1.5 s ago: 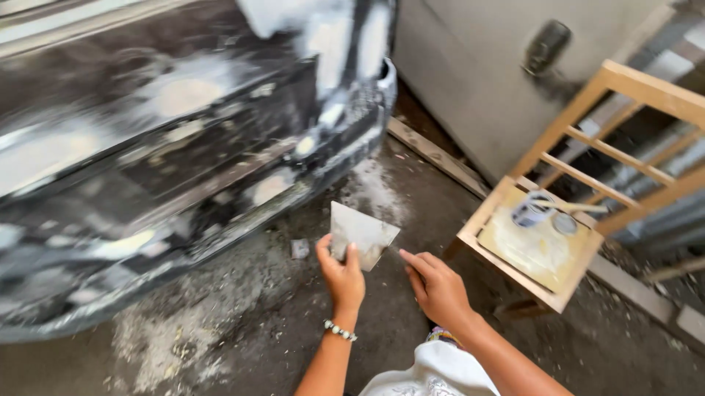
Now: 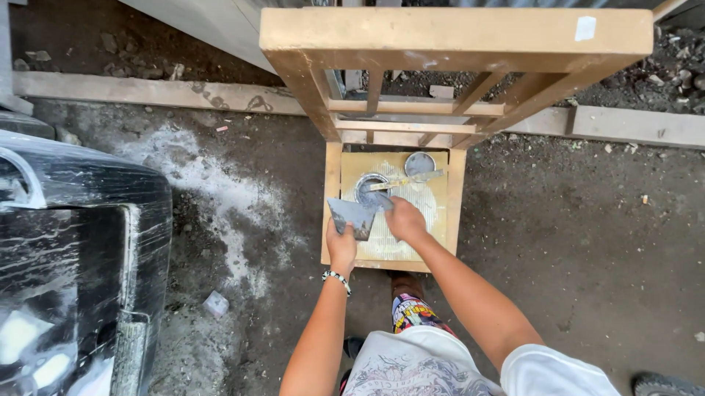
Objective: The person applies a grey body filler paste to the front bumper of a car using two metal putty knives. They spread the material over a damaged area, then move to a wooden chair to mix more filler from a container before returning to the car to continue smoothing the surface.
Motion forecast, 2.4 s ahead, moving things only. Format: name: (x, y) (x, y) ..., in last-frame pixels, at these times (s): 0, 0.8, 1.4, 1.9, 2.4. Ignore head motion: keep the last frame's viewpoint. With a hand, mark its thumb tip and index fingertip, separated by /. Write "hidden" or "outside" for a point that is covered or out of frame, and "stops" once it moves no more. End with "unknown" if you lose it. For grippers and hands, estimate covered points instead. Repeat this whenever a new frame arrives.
grey metal putty knife: (377, 201) (396, 217) (384, 219) (359, 216) (356, 196)
left hand: (350, 222)/(345, 214) (339, 220)/(337, 211) (349, 222)/(349, 214) (342, 218)/(353, 199) (346, 204)/(361, 190)
right hand: (389, 211)/(391, 198) (401, 207)/(400, 204) (388, 212)/(392, 202) (375, 255)/(362, 233) (365, 233)/(358, 206)

